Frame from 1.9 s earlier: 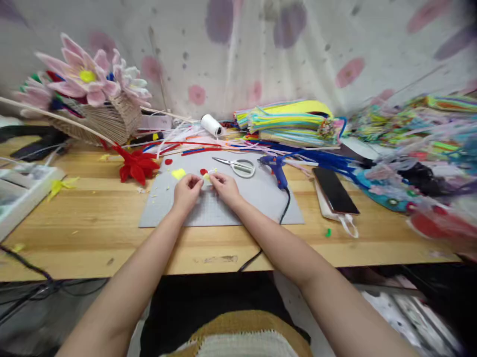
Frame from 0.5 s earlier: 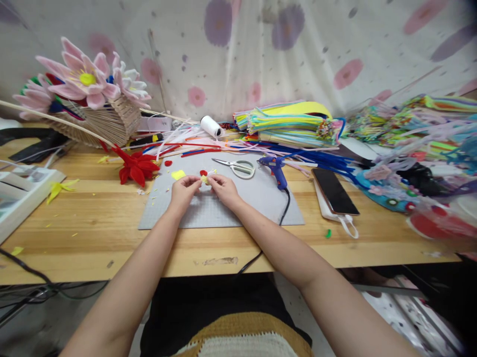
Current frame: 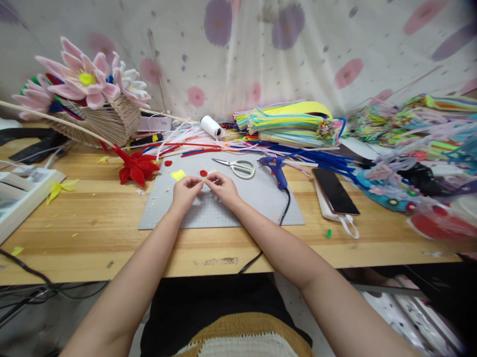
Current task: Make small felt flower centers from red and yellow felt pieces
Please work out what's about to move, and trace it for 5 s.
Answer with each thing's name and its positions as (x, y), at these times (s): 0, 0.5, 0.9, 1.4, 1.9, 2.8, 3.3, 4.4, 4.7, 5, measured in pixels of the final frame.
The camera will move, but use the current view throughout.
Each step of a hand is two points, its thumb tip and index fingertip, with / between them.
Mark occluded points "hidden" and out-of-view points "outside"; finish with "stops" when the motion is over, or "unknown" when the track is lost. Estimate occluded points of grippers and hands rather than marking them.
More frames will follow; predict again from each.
thin white stem with yellow felt: (206, 178) (208, 178) (206, 180) (208, 179) (207, 180) (215, 175) stops
left hand: (205, 182)/(202, 182) (193, 174)/(194, 174) (209, 181)/(206, 183) (210, 184)/(208, 185) (208, 178)/(204, 184) (216, 173)/(215, 176) (215, 174)/(214, 176) (213, 175)/(208, 177) (214, 176)/(206, 180) (216, 175)/(210, 179)
right hand: (204, 180)/(205, 182) (205, 180)/(207, 181) (206, 183)/(207, 184) (205, 184)/(209, 182) (208, 181)/(210, 173) (215, 178)/(222, 170) (215, 177)/(221, 169) stops

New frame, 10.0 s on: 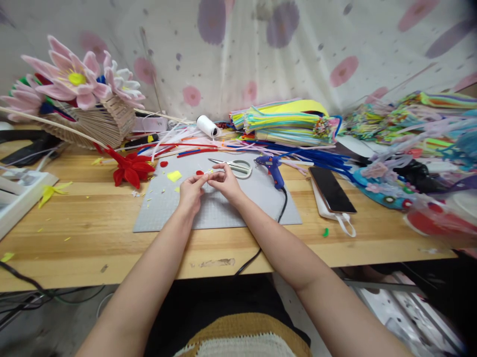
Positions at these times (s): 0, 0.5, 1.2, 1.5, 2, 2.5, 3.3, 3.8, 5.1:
blue hot glue gun: (272, 167) (272, 167) (272, 167) (272, 167) (272, 167) (272, 167) (272, 167) hidden (236, 176)
right hand: (206, 182)/(214, 169) (208, 180)/(216, 170) (210, 178)/(218, 169) (209, 179)/(218, 169) (209, 181)/(217, 170) (211, 182)/(218, 172) (224, 183)/(225, 174) unknown

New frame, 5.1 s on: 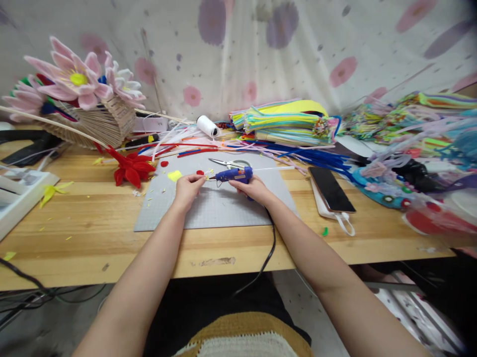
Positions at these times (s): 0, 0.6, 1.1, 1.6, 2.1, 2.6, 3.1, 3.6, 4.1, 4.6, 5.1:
blue hot glue gun: (236, 176) (237, 175) (237, 173) (237, 175) (274, 160) (270, 166) stops
right hand: (230, 181)/(239, 191) (229, 182)/(238, 191) (230, 180)/(240, 189) (229, 182)/(238, 191) (262, 160)/(263, 170) (266, 174)/(279, 177) (222, 182)/(228, 176) (204, 179)/(212, 169) (206, 181)/(215, 171) stops

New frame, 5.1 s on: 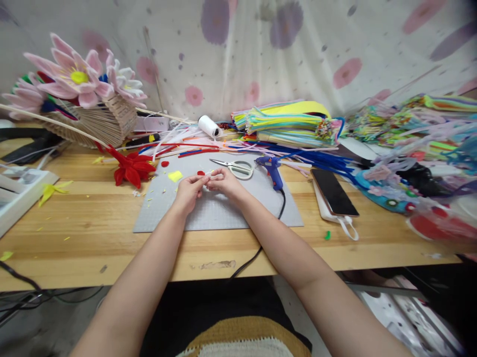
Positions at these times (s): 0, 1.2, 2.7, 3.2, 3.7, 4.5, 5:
left hand: (212, 176)/(210, 179) (203, 170)/(204, 172) (207, 175)/(195, 170) (207, 176)/(196, 171) (210, 181)/(198, 172) (195, 172)/(189, 171) (208, 175)/(194, 168)
right hand: (205, 184)/(213, 175) (210, 179)/(213, 181) (208, 184)/(208, 185) (207, 184)/(209, 186) (208, 182)/(212, 185) (209, 179)/(213, 182) (206, 185)/(209, 187)

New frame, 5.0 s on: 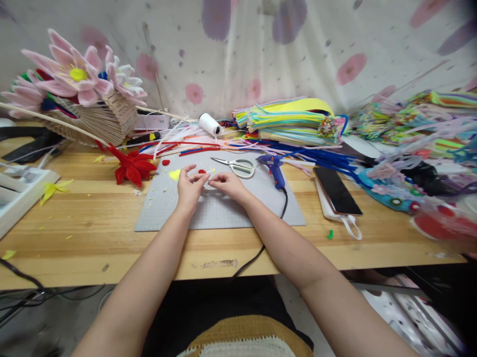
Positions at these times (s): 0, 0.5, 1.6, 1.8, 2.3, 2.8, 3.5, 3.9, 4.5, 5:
left hand: (209, 174)/(195, 166) (200, 181)/(199, 160) (205, 175)/(205, 157) (205, 171)/(204, 158) (196, 169)/(194, 161) (205, 177)/(211, 161) (204, 176)/(204, 158) (206, 176)/(207, 157) (202, 173)/(201, 156) (177, 162)/(160, 146)
right hand: (208, 183)/(210, 186) (230, 166)/(232, 169) (227, 170)/(223, 169) (227, 171)/(223, 169) (224, 174)/(221, 169) (219, 180)/(215, 171) stops

